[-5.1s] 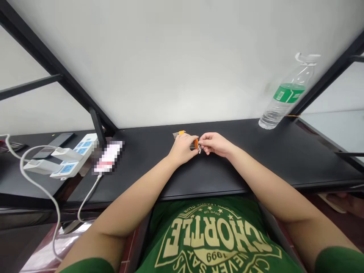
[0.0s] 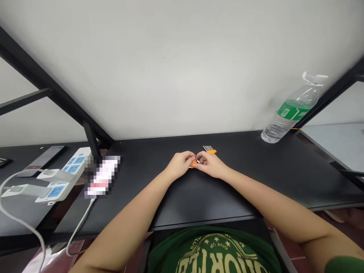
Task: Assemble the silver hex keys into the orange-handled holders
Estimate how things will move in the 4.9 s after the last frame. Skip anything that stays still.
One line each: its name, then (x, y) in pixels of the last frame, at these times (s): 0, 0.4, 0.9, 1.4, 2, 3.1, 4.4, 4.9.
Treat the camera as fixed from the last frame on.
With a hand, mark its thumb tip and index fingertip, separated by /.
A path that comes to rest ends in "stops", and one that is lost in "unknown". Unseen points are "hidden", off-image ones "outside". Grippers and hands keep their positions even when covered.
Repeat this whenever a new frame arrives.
orange hex key holder: (193, 163) (195, 161) (197, 159) (197, 159) (190, 160) (187, 159) (199, 159) (197, 159)
left hand: (193, 157)/(196, 159) (192, 154)/(195, 154) (199, 163)/(199, 153) (199, 163)/(200, 156) (193, 166)/(194, 156) (189, 164)/(190, 156) (199, 165)/(202, 156) (197, 164)/(200, 153)
right hand: (194, 164)/(196, 160) (197, 161)/(199, 162) (199, 159)/(201, 161) (201, 159)/(201, 161) (207, 159)/(207, 163) (210, 161)/(207, 164) (202, 156)/(202, 158) (208, 155)/(207, 157)

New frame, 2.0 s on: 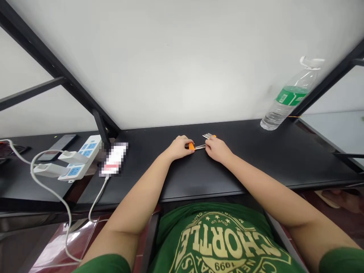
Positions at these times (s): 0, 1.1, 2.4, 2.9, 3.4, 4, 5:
orange hex key holder: (191, 146) (188, 145) (199, 145) (197, 144) (193, 142) stops
left hand: (193, 151)/(194, 143) (189, 150)/(191, 143) (199, 150)/(202, 142) (197, 150)/(200, 140) (195, 147)/(195, 137) stops
right hand: (207, 145)/(207, 149) (210, 147)/(207, 150) (202, 142)/(202, 144) (208, 141)/(206, 144) (216, 139)/(216, 142) (220, 144)/(220, 145) (220, 141)/(216, 141)

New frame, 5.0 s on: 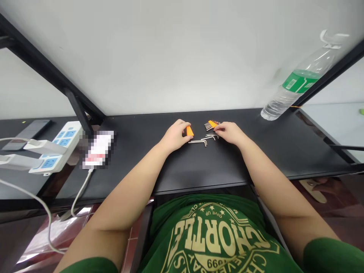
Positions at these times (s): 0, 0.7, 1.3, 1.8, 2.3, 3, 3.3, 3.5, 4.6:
long silver hex key: (198, 142) (198, 142) (198, 142) (198, 142) (198, 142) (198, 142) (198, 142) (198, 142) (201, 129)
right hand: (218, 132)/(213, 131) (219, 132)/(216, 132) (218, 132)/(215, 132) (215, 136)/(218, 137) (210, 136)/(208, 138) (207, 140)/(206, 141) (204, 138)/(199, 142) (201, 140)/(197, 142) (209, 132)/(210, 133)

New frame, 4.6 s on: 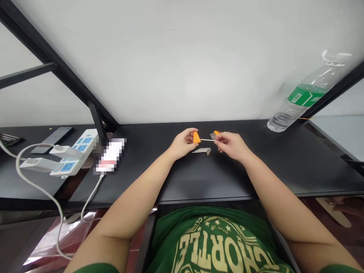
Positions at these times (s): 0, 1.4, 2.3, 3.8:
long silver hex key: (208, 140) (199, 157) hidden hidden
silver hex key: hidden hidden (206, 142) (196, 143)
right hand: (216, 142)/(217, 143) (207, 158)/(207, 159) (215, 141)/(211, 145) (207, 151)/(206, 152)

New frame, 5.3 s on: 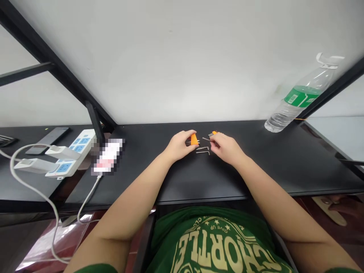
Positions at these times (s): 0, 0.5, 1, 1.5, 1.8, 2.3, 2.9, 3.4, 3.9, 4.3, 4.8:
orange hex key holder: (194, 140) (196, 141) (200, 145) (198, 142) (195, 139) (198, 143) (199, 144) (198, 146) (200, 145) (191, 134) (193, 141)
silver hex key: hidden hidden hidden hidden (200, 155) (204, 144) (205, 143) (204, 144) hidden hidden hidden
silver hex key: hidden hidden hidden hidden hidden hidden hidden hidden hidden (201, 150) (205, 158)
left hand: (196, 146)/(196, 134) (198, 148)/(200, 136) (202, 151)/(204, 143) (199, 148)/(200, 136) (197, 145)/(197, 133) (200, 150)/(201, 138) (201, 151)/(202, 139) (201, 153)/(203, 141) (202, 150)/(203, 138) (194, 139)/(191, 127) (196, 146)/(197, 134)
right hand: (212, 143)/(209, 145) (212, 142)/(207, 144) (207, 146)/(205, 147) (207, 147)/(204, 149) (206, 157)/(206, 159) (211, 146)/(210, 148) (211, 143)/(208, 147) (211, 144)/(208, 148) (210, 146)/(209, 145) (207, 150)/(205, 152) (212, 160)/(213, 161)

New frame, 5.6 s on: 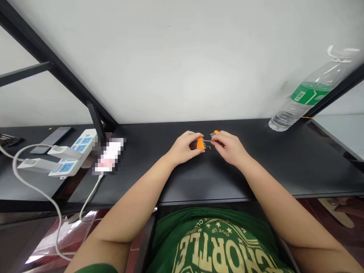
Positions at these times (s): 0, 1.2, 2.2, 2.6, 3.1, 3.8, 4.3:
left hand: (202, 152)/(204, 138) (203, 155)/(207, 143) (199, 145)/(198, 132) (201, 150)/(203, 138) (203, 153)/(205, 138) (203, 154)/(205, 141) (204, 155)/(205, 141)
right hand: (214, 142)/(212, 146) (207, 145)/(205, 147) (208, 150)/(207, 151) (213, 155)/(213, 157) (217, 148)/(216, 150) (214, 142)/(211, 147) (215, 143)/(211, 148)

